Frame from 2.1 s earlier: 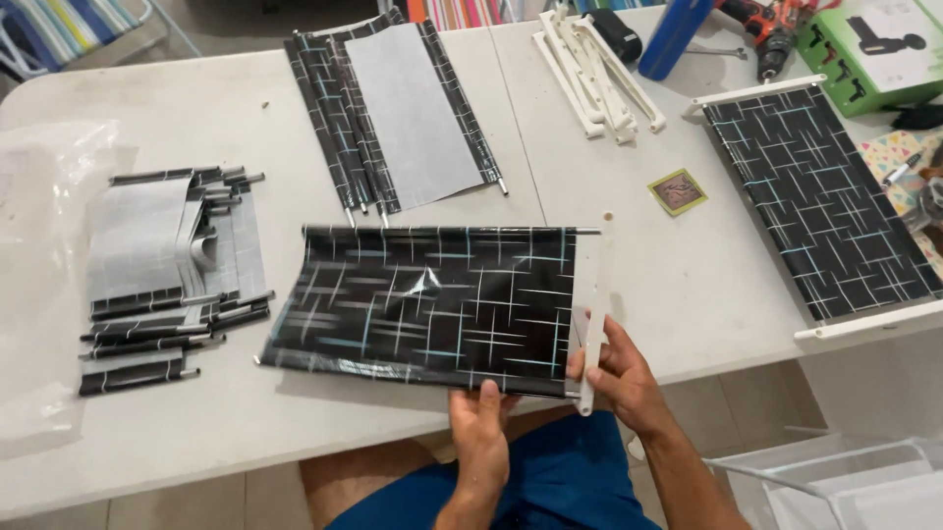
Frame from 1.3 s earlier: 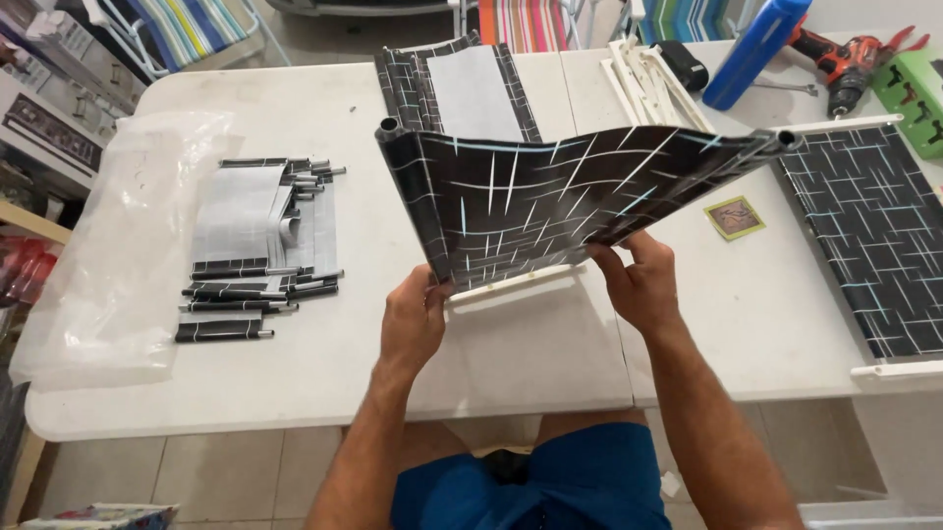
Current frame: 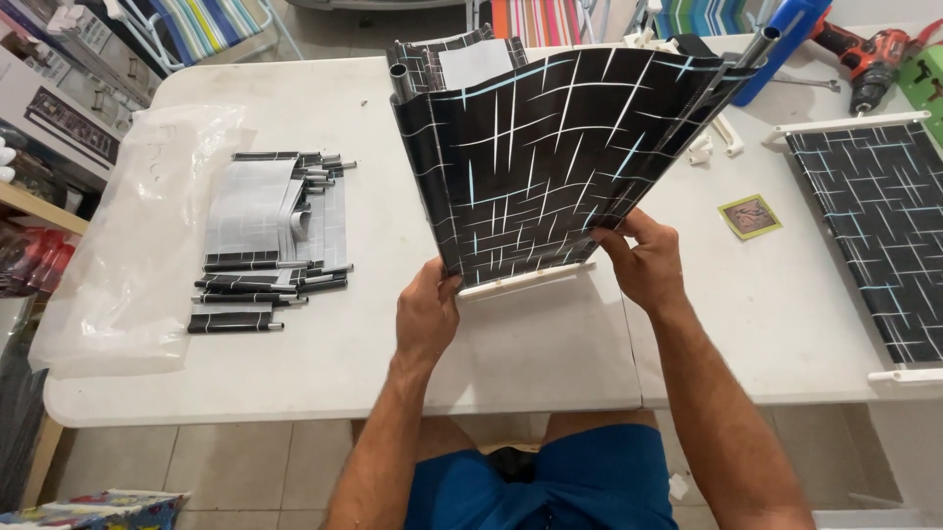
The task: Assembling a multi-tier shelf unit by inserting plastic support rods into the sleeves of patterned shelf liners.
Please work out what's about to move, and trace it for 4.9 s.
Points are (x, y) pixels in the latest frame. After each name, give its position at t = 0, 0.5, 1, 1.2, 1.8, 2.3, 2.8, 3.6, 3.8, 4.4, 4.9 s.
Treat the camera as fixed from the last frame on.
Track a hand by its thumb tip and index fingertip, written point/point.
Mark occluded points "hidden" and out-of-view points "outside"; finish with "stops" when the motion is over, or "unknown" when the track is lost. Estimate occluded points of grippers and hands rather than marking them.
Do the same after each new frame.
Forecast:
black patterned shelf liner with rods: (545, 162) (586, 214) (515, 298) (508, 313) (507, 308) (519, 311) (505, 319) (503, 318) (500, 319) (500, 316) (489, 330)
white plastic support bar: hidden hidden hidden (706, 91) (720, 161) (720, 235) (730, 276) (669, 323) (665, 322) (669, 329) (662, 331)
white plastic support bar: (712, 93) (712, 93) (712, 93) (712, 93) (734, 123) (751, 137) stops
left hand: (450, 276)/(455, 269) (425, 212)/(443, 191) (460, 300)/(462, 278) (478, 381)/(479, 370) (491, 374)/(490, 364) (504, 379)/(503, 367) (593, 261)/(598, 250) (634, 238)/(626, 243) (631, 243)/(622, 243) (632, 247)/(624, 257) (616, 255)/(621, 262)
right hand: (590, 230)/(596, 226) (551, 330)/(549, 319) (630, 304)/(622, 288) (689, 153)/(699, 139) (743, 178)/(761, 164) (676, 248)/(709, 261) (729, 275)/(724, 250) (660, 277)/(653, 247) (671, 267)/(652, 247) (666, 274)/(659, 244) (654, 280)/(661, 243)

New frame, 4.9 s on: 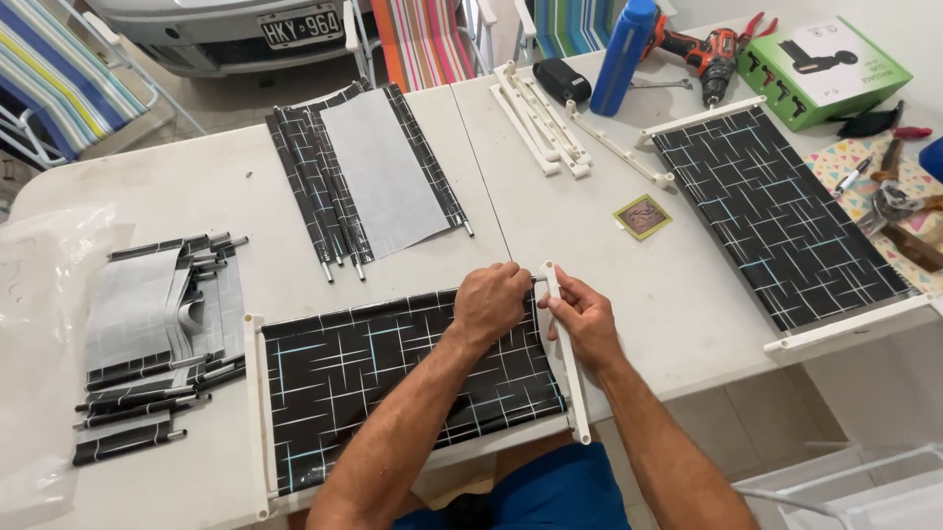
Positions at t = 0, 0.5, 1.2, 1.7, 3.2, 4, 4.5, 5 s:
black patterned shelf liner with rods: (408, 386) (408, 375) (405, 349) (400, 343) (392, 342) stops
white plastic support bar: (567, 353) (568, 353) (547, 338) (545, 329) (542, 311) (542, 311) (544, 311) (536, 312)
left hand: (516, 284)/(524, 288) (520, 285)/(530, 287) (549, 398)/(546, 388) (541, 388)/(540, 379) (564, 390)/(542, 367) (563, 392)/(542, 371) (559, 389)/(546, 371) (538, 382)/(541, 369)
right hand: (552, 303)/(553, 265) (552, 302)/(554, 265) (542, 307)/(552, 276) (558, 358)/(563, 329) (556, 328)/(569, 327) (555, 330)/(568, 329) (556, 330)/(569, 327) (543, 332)/(556, 327)

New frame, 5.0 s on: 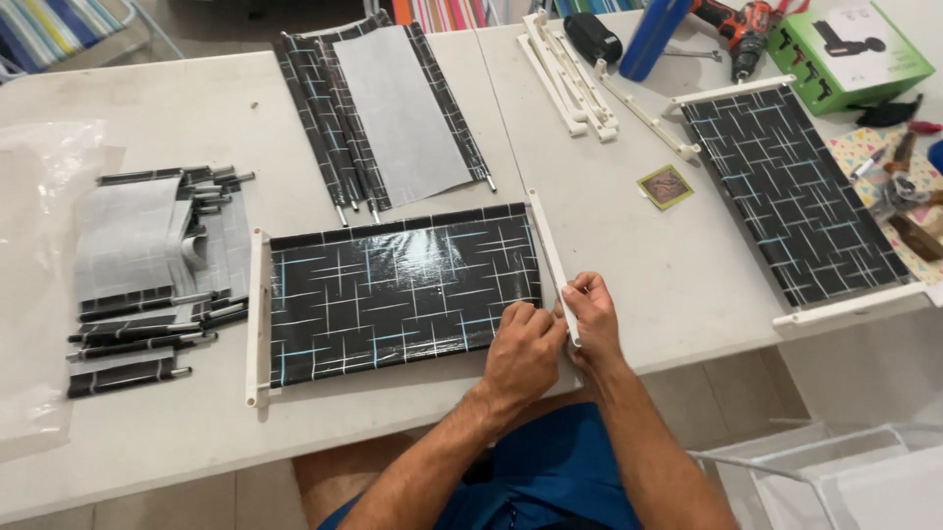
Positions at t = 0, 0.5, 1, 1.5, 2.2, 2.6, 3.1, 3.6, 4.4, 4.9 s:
black patterned shelf liner with rods: (404, 294) (427, 288) (426, 285) (425, 289) (450, 264) (462, 205) (452, 237) (456, 233) (648, 220) (485, 278)
white plastic support bar: (556, 271) (570, 263) (591, 239) (602, 237) (621, 210) (532, 29) (541, 155) (543, 150) (553, 39) (316, 254)
left hand: (558, 337)/(560, 326) (264, 353)/(245, 349) (261, 367)/(285, 381) (257, 361)/(283, 369) (289, 377)/(311, 384) (454, 403)/(460, 388) (498, 422)/(501, 408) (340, 313)/(315, 305) (367, 383)/(368, 359) (300, 312)/(303, 299)
right hand: (564, 290)/(577, 286) (579, 292)/(574, 261) (612, 259)/(589, 290) (614, 264)/(576, 270) (693, 239)/(632, 243) (532, 304)/(549, 276) (523, 283)/(512, 279) (444, 482)/(432, 477) (705, 374)/(735, 372) (678, 260)/(643, 230)

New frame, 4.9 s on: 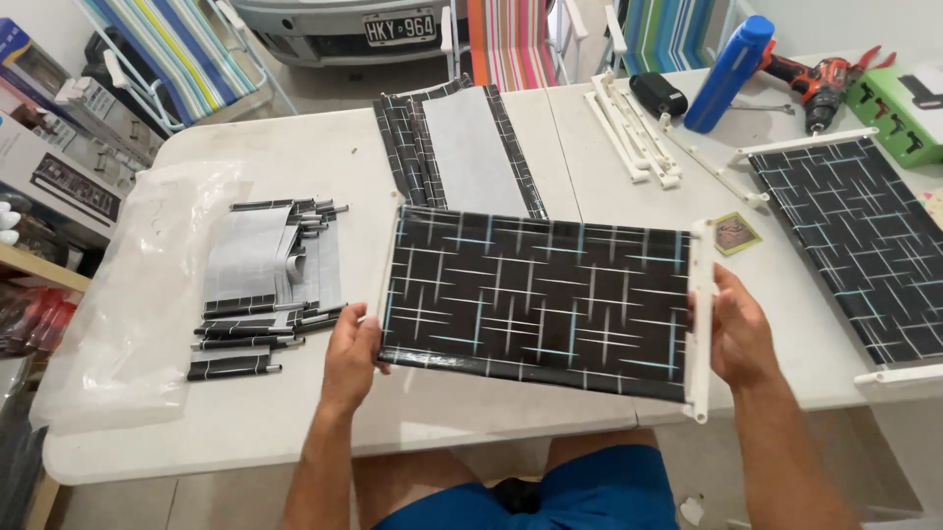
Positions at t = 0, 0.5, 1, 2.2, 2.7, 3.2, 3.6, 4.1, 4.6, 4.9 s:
black patterned shelf liner with rods: (538, 302) (492, 305) (480, 304) (515, 315) (518, 325) (518, 321) outside (872, 232) stops
white plastic support bar: (389, 272) (329, 308) (315, 326) (345, 356) (356, 367) (361, 324) (923, 49) (816, 121) stops
left hand: (373, 318)/(376, 309) (330, 350)/(346, 349) (324, 373)/(313, 367) (281, 292)/(311, 281) (302, 311)/(317, 324) (365, 363)/(362, 322) (378, 367)/(381, 345) (406, 369)/(406, 355) (410, 375)/(412, 366) (411, 374)/(411, 362)
right hand: (731, 290)/(697, 263) (659, 313)/(639, 285) (672, 287)/(634, 305) (736, 214)/(684, 181) (714, 209)/(710, 236) (681, 327)/(688, 336) outside (938, 373)/outside (532, 206)/(546, 196) (529, 198)/(533, 196)

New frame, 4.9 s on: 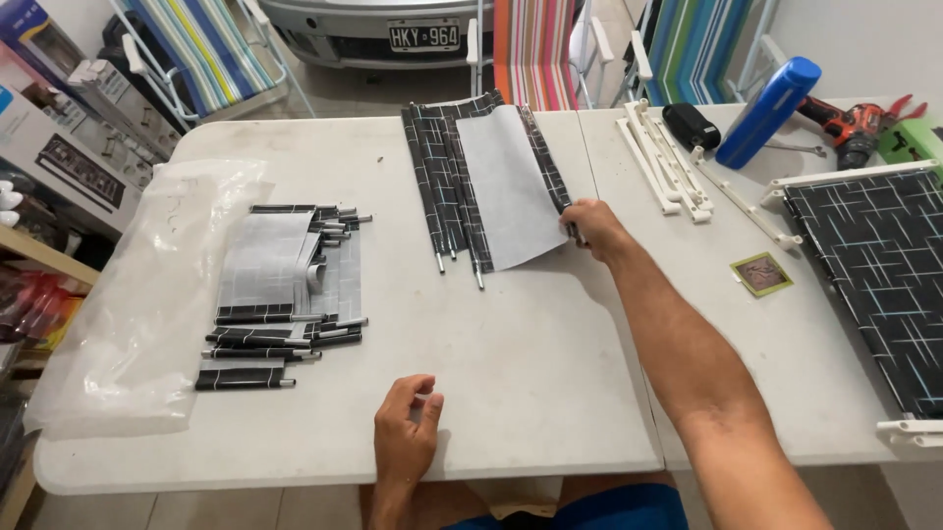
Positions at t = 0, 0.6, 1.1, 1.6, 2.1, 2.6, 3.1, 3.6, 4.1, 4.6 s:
white plastic support bar: (744, 203) (744, 203) (744, 203) (744, 203) (730, 190) (724, 183) (682, 329) (713, 344) (718, 347) (661, 396)
black patterned shelf liner with gray backing: (510, 187) (524, 321) (524, 365) (513, 366) (511, 373) (512, 371) (511, 371) (481, 382) (482, 389) (487, 390)
left hand: (436, 394)/(435, 381) (383, 399)/(371, 360) (511, 333)/(512, 312) (521, 314)/(524, 291) (519, 314)/(523, 292) (523, 308)/(530, 291) (524, 314)/(526, 306) (498, 326)/(500, 312) (570, 319)/(573, 312) (594, 315)/(590, 313)
right hand: (564, 223)/(568, 221) (629, 384)/(620, 384) (622, 437)/(607, 432) (649, 366)/(653, 347) (745, 223)/(750, 221) (720, 221)/(713, 233) (688, 324)/(669, 311) (716, 338)/(688, 326) (689, 355)/(692, 343) (648, 353)/(643, 309)

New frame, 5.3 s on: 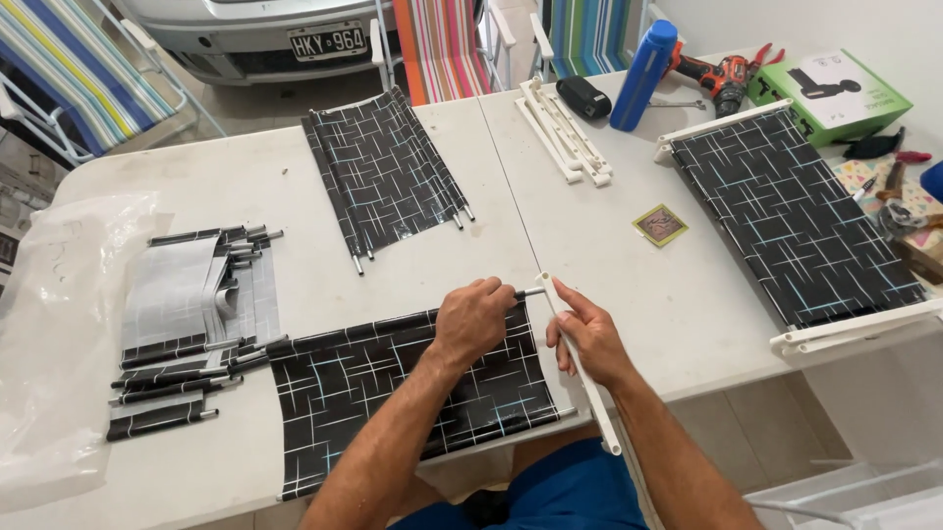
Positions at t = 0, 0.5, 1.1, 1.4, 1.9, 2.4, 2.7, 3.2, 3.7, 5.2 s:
white plastic support bar: (579, 364) (565, 369) (543, 326) (549, 322) (549, 330) (544, 327) (541, 327) (543, 320) (538, 319) (457, 363)
black patterned shelf liner with gray backing: (413, 392) (401, 401) (406, 369) (406, 362) (404, 364) (401, 364) (392, 364) (397, 360) (400, 367) (507, 223)
left hand: (504, 296)/(508, 307) (497, 309)/(506, 308) (548, 400)/(543, 380) (549, 396)/(547, 394) (567, 397)/(555, 392) (564, 400)/(550, 398) (565, 396)/(552, 396) (561, 389)/(552, 392) (547, 399)/(560, 395) (401, 326)/(398, 317)
right hand: (562, 315)/(551, 279) (550, 317)/(544, 280) (552, 379)/(565, 362) (564, 367)/(566, 334) (562, 355)/(550, 319) (560, 350)/(545, 316) (559, 353)/(543, 316) (558, 356)/(547, 312) (551, 356)/(549, 312) (550, 296)/(555, 282)

